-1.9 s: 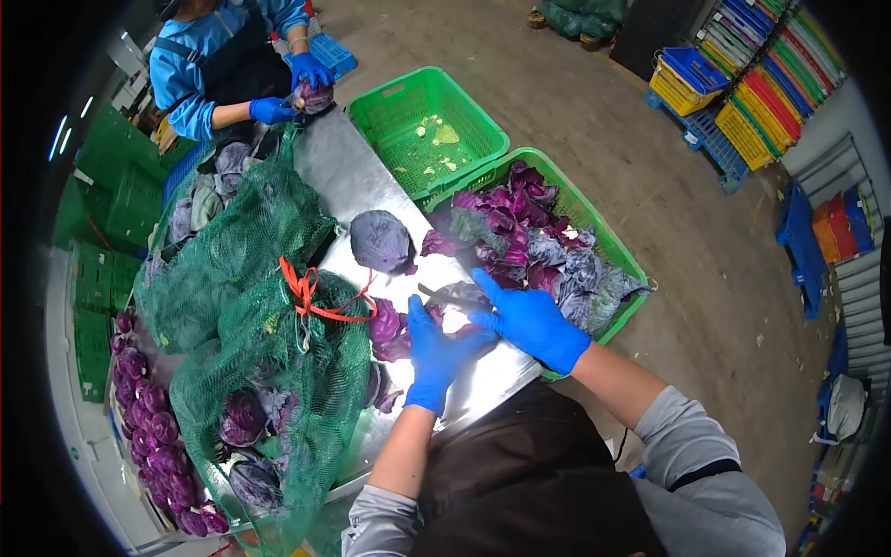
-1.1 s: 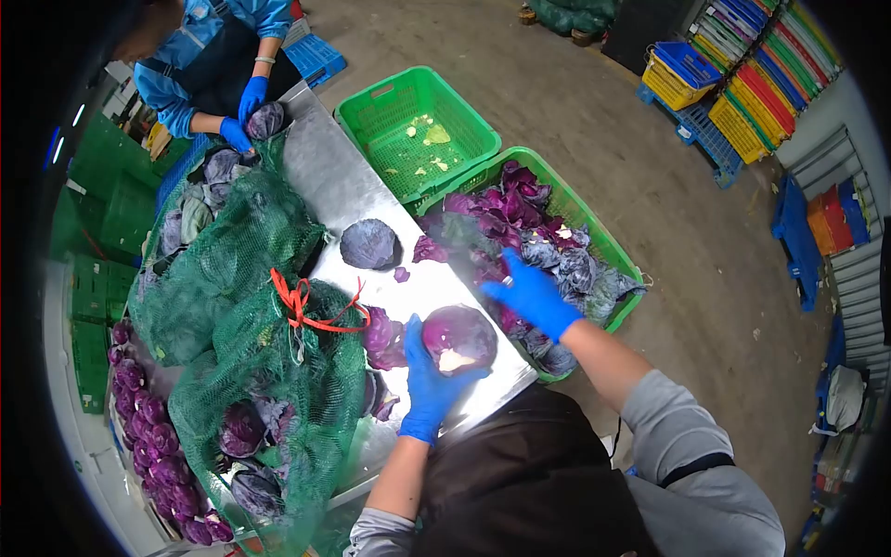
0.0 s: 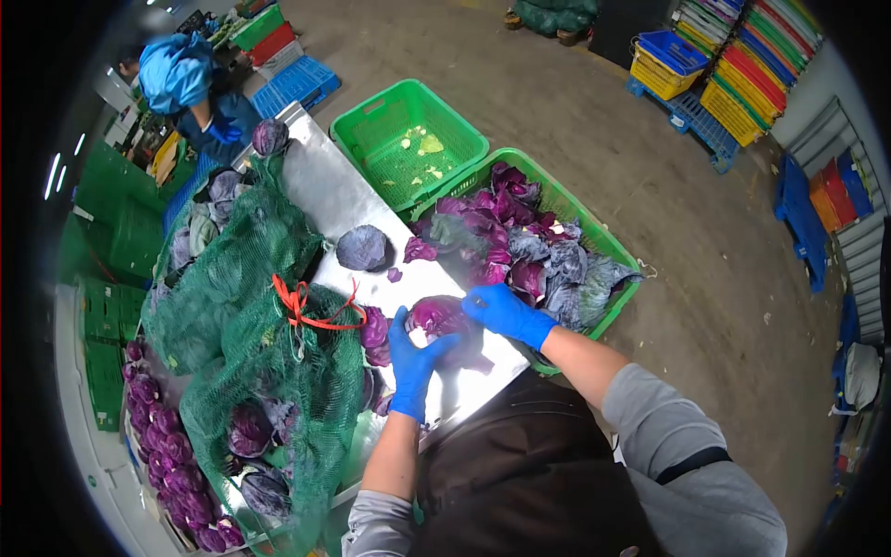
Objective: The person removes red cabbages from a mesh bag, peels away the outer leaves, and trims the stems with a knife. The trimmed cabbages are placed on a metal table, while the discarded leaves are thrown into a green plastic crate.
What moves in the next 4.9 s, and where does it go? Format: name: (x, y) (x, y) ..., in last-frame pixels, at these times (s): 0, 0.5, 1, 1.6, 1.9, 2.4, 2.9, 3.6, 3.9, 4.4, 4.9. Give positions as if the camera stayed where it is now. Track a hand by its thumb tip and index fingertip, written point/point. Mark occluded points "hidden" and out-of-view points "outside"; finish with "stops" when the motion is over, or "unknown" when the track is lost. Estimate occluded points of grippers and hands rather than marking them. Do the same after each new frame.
red cabbage: (437, 326) (427, 325) (442, 316) (445, 338) (443, 345) (426, 336) (441, 340) (436, 336) (438, 342) (444, 363) (434, 366)
knife: hidden hidden (440, 300) (426, 303) (418, 305) (406, 308) (444, 305) (432, 317) (424, 312) hidden hidden
left hand: (452, 340)/(404, 310) (448, 353)/(394, 307) (474, 321)/(431, 293) (465, 368)/(411, 316) (459, 380)/(411, 324) (446, 361)/(395, 324) (450, 369)/(401, 318) (467, 341)/(432, 302) (464, 341)/(422, 306) (464, 399)/(406, 341) (452, 400)/(398, 345)
right hand: (467, 307)/(467, 304) (450, 320)/(445, 291) (461, 312)/(464, 277) (472, 289)/(481, 287) (457, 324)/(455, 316) (446, 328)/(449, 295) (456, 313)/(456, 298) (454, 327)/(454, 285) (456, 322)/(446, 298) (465, 298)/(472, 289) (459, 314)/(467, 305)

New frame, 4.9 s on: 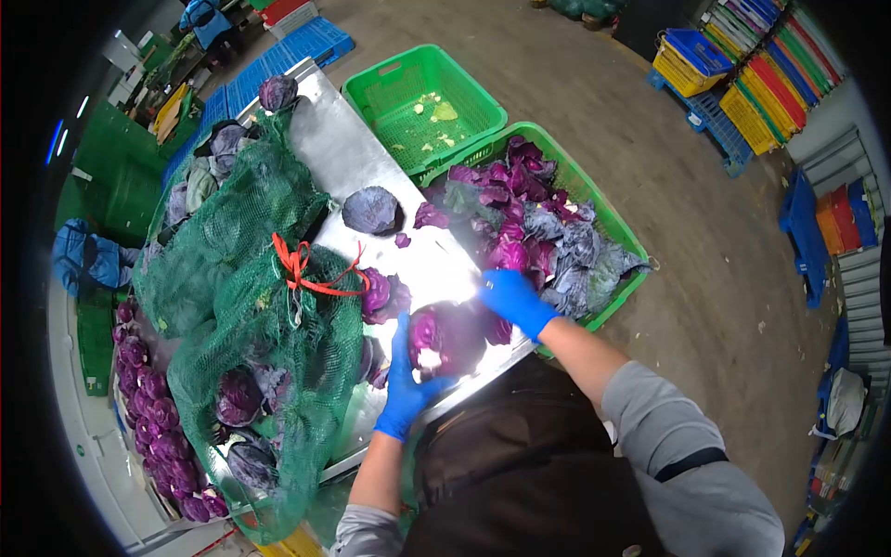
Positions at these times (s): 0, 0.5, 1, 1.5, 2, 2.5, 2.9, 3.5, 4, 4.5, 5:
red cabbage: (441, 341) (439, 325) (433, 324) (416, 337) (419, 331) (421, 331) (408, 332) (397, 336) (406, 330) (388, 338) (330, 386)
knife: hidden hidden hidden hidden hidden hidden hidden (484, 232) (485, 246) (474, 260) (389, 258)
left hand: (458, 378)/(404, 316) (464, 362)/(404, 304) (448, 345)/(396, 311) (420, 353)/(392, 320) (453, 349)/(383, 313) (444, 338)/(389, 304) (415, 338)/(375, 315) (367, 341)/(378, 320) (363, 336)/(391, 309) (353, 346)/(384, 314) (287, 394)/(310, 365)
right hand: (470, 287)/(477, 279) (460, 330)/(454, 298) (463, 315)/(454, 288) (503, 284)/(506, 268) (447, 327)/(441, 301) (446, 299)/(444, 286) (446, 312)/(449, 286) (489, 259)/(493, 235) (490, 262)/(485, 241) (448, 274)/(443, 261) (383, 295)/(382, 278)

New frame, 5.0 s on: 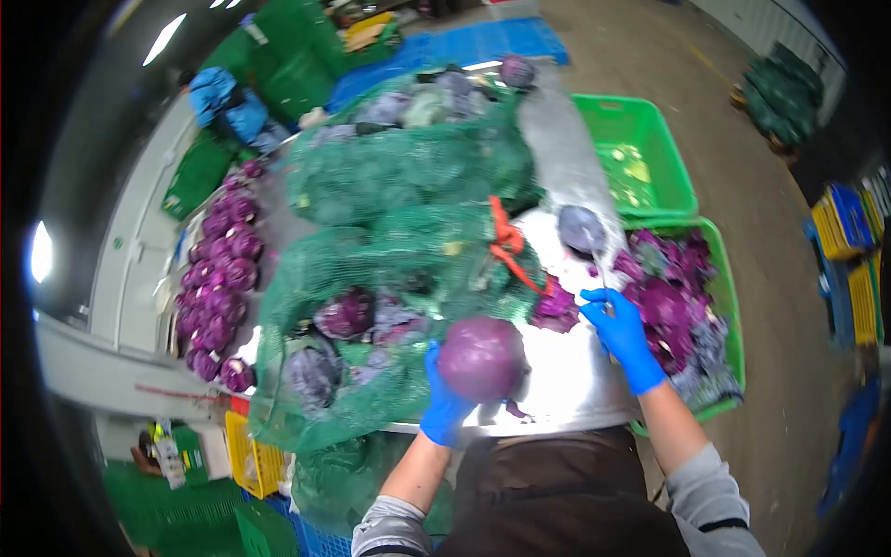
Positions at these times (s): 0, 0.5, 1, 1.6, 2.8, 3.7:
red cabbage: (482, 359) (349, 335) (246, 338) (233, 332) stops
red cabbage: hidden hidden hidden hidden (388, 306) (601, 340)
knife: (603, 283) (535, 308) (572, 355) (561, 374) (633, 338) (642, 340)
left hand: (430, 342)/(470, 330) (309, 332)/(337, 309) (233, 359)/(237, 338) (447, 312)/(458, 299) (378, 318)/(365, 282) (602, 368)/(586, 303)
right hand: (582, 310)/(584, 295) (515, 324)/(517, 320) (555, 356)/(561, 349) (550, 381)/(550, 361) (626, 333)/(624, 324) (625, 363)/(627, 345)

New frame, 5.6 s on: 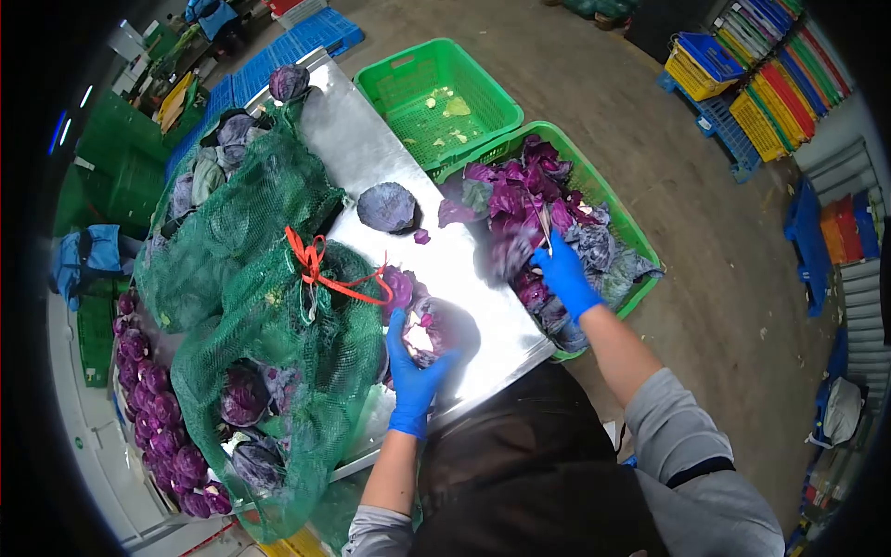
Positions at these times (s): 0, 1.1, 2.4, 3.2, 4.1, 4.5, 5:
red cabbage: (433, 334) (459, 345) (455, 334) (452, 302) (458, 338) (457, 332) (459, 342)
knife: (546, 234) hidden hidden (453, 284) (502, 252) (430, 325) (484, 320)
left hand: (456, 353)/(401, 317) (475, 368)/(422, 315) (469, 363)/(417, 303) (490, 304)/(447, 269) (482, 365)/(423, 309) (481, 341)/(422, 289) (481, 353)/(436, 310)
right hand: (528, 246)/(540, 226) (468, 328)/(469, 306) (512, 260)/(527, 234) (470, 299)/(477, 249) (493, 275)/(506, 236) (463, 321)/(440, 288) (485, 342)/(477, 311)

